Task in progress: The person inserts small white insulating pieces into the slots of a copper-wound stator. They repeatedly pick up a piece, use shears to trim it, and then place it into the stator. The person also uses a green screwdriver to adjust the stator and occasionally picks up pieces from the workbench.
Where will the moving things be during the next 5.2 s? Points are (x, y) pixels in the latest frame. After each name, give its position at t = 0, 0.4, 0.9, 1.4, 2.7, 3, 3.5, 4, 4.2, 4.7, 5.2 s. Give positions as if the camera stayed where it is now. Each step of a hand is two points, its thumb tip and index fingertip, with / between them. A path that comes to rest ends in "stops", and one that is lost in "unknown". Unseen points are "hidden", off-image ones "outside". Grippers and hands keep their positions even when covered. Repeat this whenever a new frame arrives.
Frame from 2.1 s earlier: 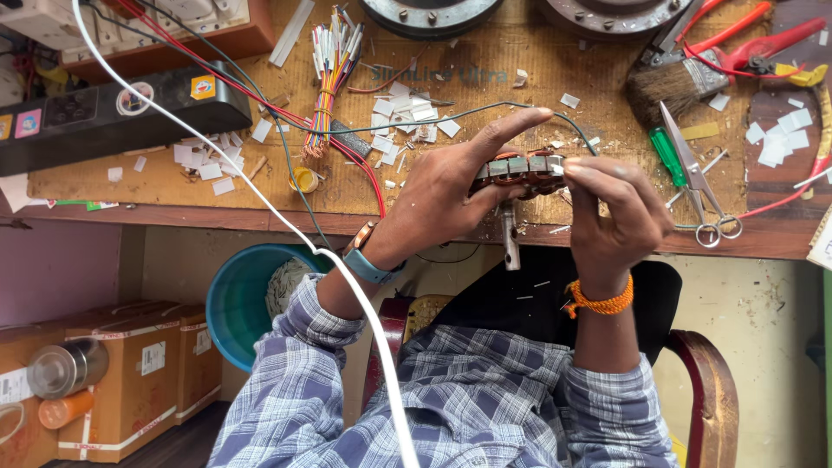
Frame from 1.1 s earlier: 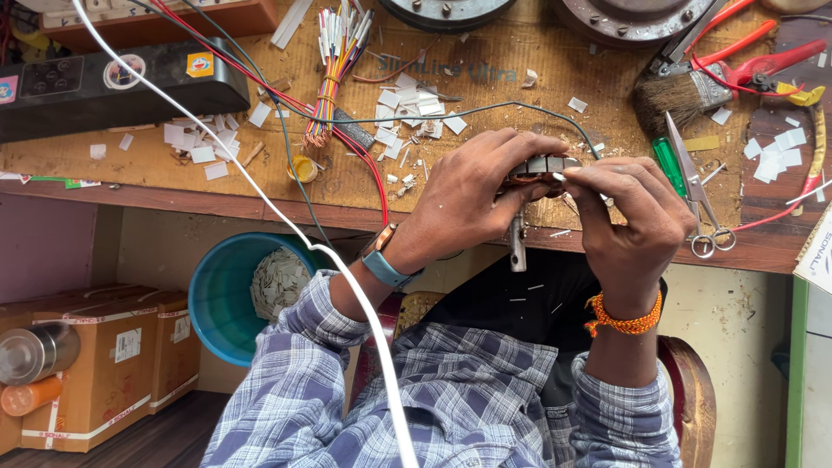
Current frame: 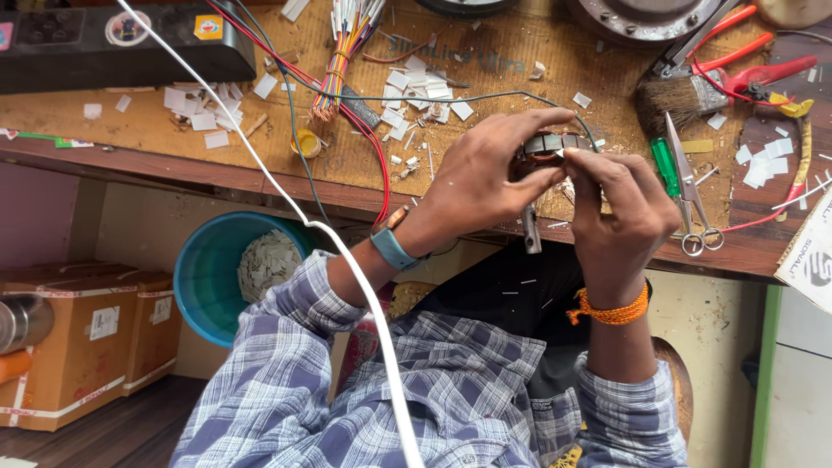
copper-wound stator: (549, 149) (542, 161) (545, 157) (540, 160) (528, 206) (524, 208) (506, 210) (515, 195) (526, 186) (542, 136) (548, 140)
small white insulating piece: (560, 153) (563, 169) (558, 163) (541, 167) (542, 213) hidden hidden hidden hidden hidden hidden
left hand: (560, 172)/(567, 121) (548, 171)/(557, 136) (545, 171)/(553, 137) (533, 180)/(549, 145) (541, 228)/(535, 187) (536, 231)/(558, 198) (525, 236)/(547, 216) (516, 226)/(526, 160) (524, 210)/(546, 167) (545, 162)/(590, 107) (403, 122)/(408, 98)
right hand: (575, 160)/(577, 153) (577, 178)/(585, 172) (567, 176)/(565, 165) (559, 181)/(550, 173) (538, 219)/(563, 181) (536, 232)/(557, 179) (522, 239)/(546, 195) (534, 224)/(552, 171) (550, 231)/(579, 168) (714, 215)/(706, 212) (693, 267)/(678, 257)

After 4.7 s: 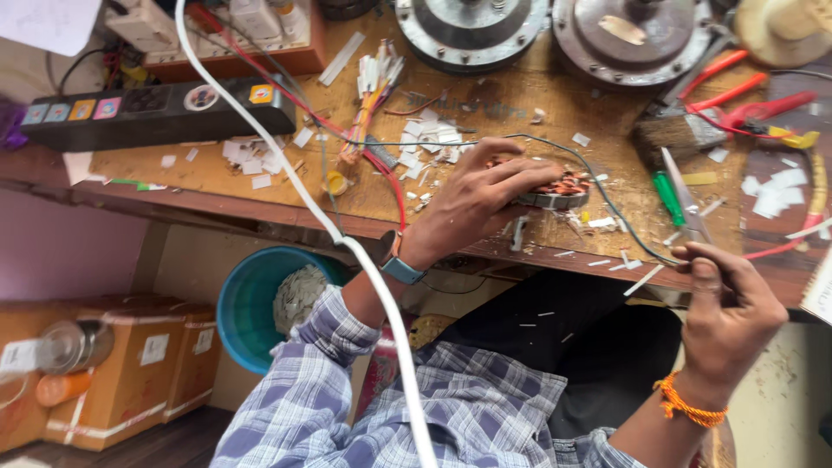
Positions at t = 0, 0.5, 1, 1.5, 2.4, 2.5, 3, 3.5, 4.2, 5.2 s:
steel scissors: (689, 211) (689, 211) (689, 211) (689, 211) (689, 211) (689, 211) (689, 211) (689, 211) (718, 239) (625, 352)
small white insulating piece: hidden hidden hidden hidden hidden hidden (496, 306) (564, 324) hidden (643, 299)
left hand: (536, 208)/(566, 162) (416, 178)/(419, 158) (422, 159)/(422, 149) (413, 173)/(441, 156) (433, 184)/(440, 143) (442, 204)/(449, 167) (504, 288)/(511, 256) (560, 342)/(567, 315) (585, 355)/(599, 359) (644, 290)/(647, 289)
right hand: (705, 254)/(700, 252) (698, 307)/(685, 297) (708, 319)/(697, 306) (716, 322)/(702, 312) (626, 309)/(622, 301) (563, 305)/(564, 286) (506, 304)/(506, 295) (563, 322)/(576, 326) (730, 295)/(756, 277) (600, 410)/(573, 353)

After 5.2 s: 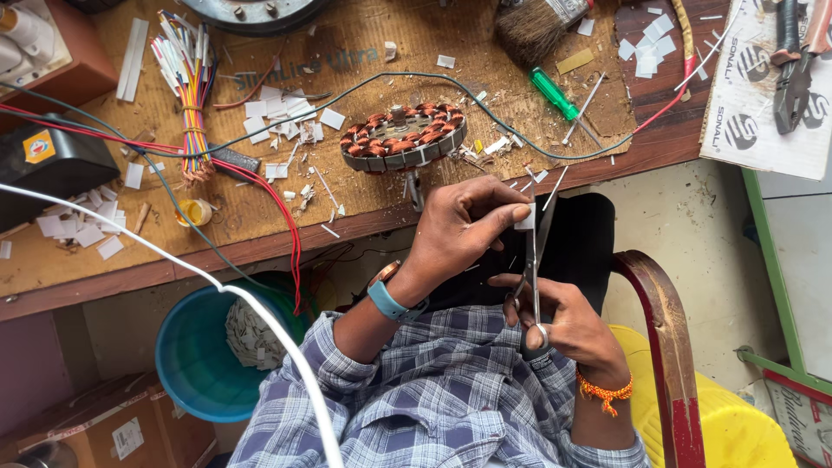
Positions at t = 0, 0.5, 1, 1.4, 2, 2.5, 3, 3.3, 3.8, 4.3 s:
steel scissors: (533, 270) (523, 261) (519, 256) (639, 262) (589, 254) (598, 260) (493, 275) (491, 268) (489, 265) (603, 266)
small white insulating piece: (525, 217) (515, 216) (505, 214) (507, 238) (510, 274) (502, 243) (478, 221) (480, 224) (473, 220) (478, 216)
left hand: (522, 208)/(527, 203) (511, 206)/(512, 207) (501, 202)/(503, 207) (498, 234)/(514, 205) (505, 271)/(503, 262) (496, 257)/(506, 234) (473, 214)/(478, 205) (474, 218)/(477, 212) (467, 213)/(472, 207) (457, 218)/(458, 214)
right hand: (526, 340)/(495, 283) (516, 333)/(494, 283) (508, 323)/(499, 294) (563, 299)/(557, 247) (512, 277)/(520, 253) (509, 252)/(530, 236) (488, 350)/(461, 289) (492, 355)/(465, 293) (487, 344)/(476, 314) (529, 308)/(518, 251)

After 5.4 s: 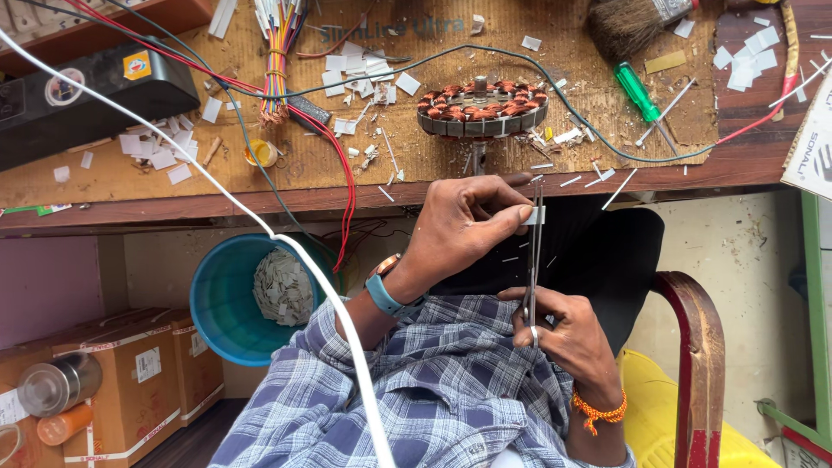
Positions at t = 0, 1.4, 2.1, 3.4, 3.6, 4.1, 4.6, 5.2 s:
steel scissors: (534, 260) (626, 85) stops
small white insulating piece: (534, 216) (508, 227) (523, 222) (514, 216) (533, 215) (505, 215) (527, 231) (521, 226)
left hand: (523, 212)/(526, 208) (491, 230)/(492, 226) (512, 223)/(517, 214) (504, 219)/(505, 207) (529, 228)/(528, 211) (494, 229)/(496, 215) (521, 241)/(517, 231) (507, 236)/(505, 228)
right hand: (507, 342)/(505, 299) (506, 238)/(510, 209) (529, 231)/(535, 221) (521, 220)/(529, 200) (546, 197)/(553, 185) (514, 215)/(524, 200) (519, 231)/(543, 230) (532, 223)/(529, 207)

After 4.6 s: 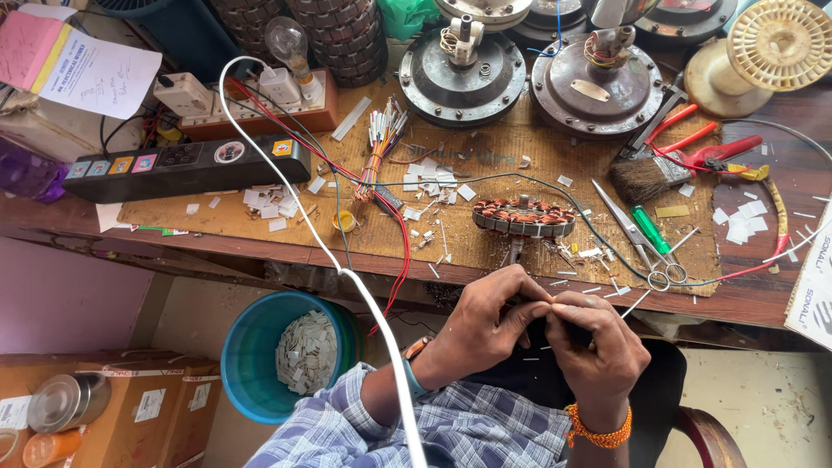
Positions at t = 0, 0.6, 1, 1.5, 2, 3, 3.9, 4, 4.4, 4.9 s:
copper-wound stator: (523, 217) (523, 217) (523, 217) (523, 217) (523, 217) (523, 217) (523, 217) (523, 217) (515, 214) (493, 223)
small white insulating piece: (551, 304) (547, 301) (541, 299) (535, 295) (528, 292) (534, 286) (553, 289) (555, 289) (563, 290) (545, 250)
left hand: (546, 309)/(544, 302) (537, 304)/(536, 294) (524, 291)/(524, 278) (526, 289)/(522, 274) (519, 293)/(522, 278) (527, 289)/(529, 274) (529, 306)/(524, 302) (531, 299)/(529, 281) (500, 237)/(516, 188) (497, 236)/(503, 172)
right hand: (545, 307)/(563, 305) (555, 304)/(553, 293) (536, 288)/(534, 281) (536, 283)/(537, 280) (532, 291)/(541, 288) (534, 291)/(543, 282) (541, 303)/(533, 307) (543, 296)/(536, 299) (569, 292)/(565, 291) (552, 252)/(562, 242)

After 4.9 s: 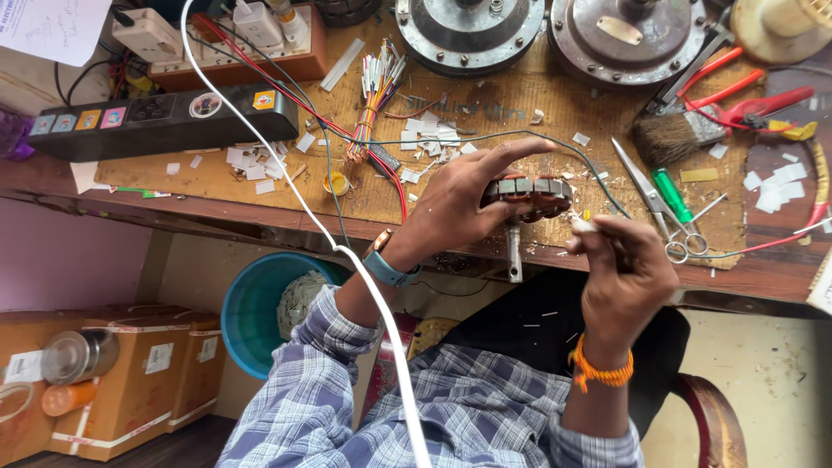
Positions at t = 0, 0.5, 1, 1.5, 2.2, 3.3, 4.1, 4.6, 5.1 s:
copper-wound stator: (526, 195) (523, 182) (529, 187) (535, 184) (532, 194) (531, 196) (540, 196) (532, 219) (529, 218)
small white insulating piece: (582, 226) (533, 211) (536, 214) (563, 181) (553, 191) (540, 201) (541, 200) (534, 225) (532, 225)
left hand: (531, 211)/(549, 139) (527, 194)/(534, 147) (534, 195)/(549, 159) (541, 193)/(556, 157) (541, 204)/(557, 168) (535, 207)/(549, 177) (537, 212)/(542, 180) (522, 233)/(546, 199) (530, 235)/(524, 184)
right hand: (591, 229)/(604, 218) (537, 210)/(545, 207) (541, 209)/(551, 209) (568, 180)/(574, 175) (562, 193)/(563, 182) (555, 204)/(551, 203) (554, 206)/(541, 197) (532, 225)/(565, 193) (528, 231)/(547, 194)

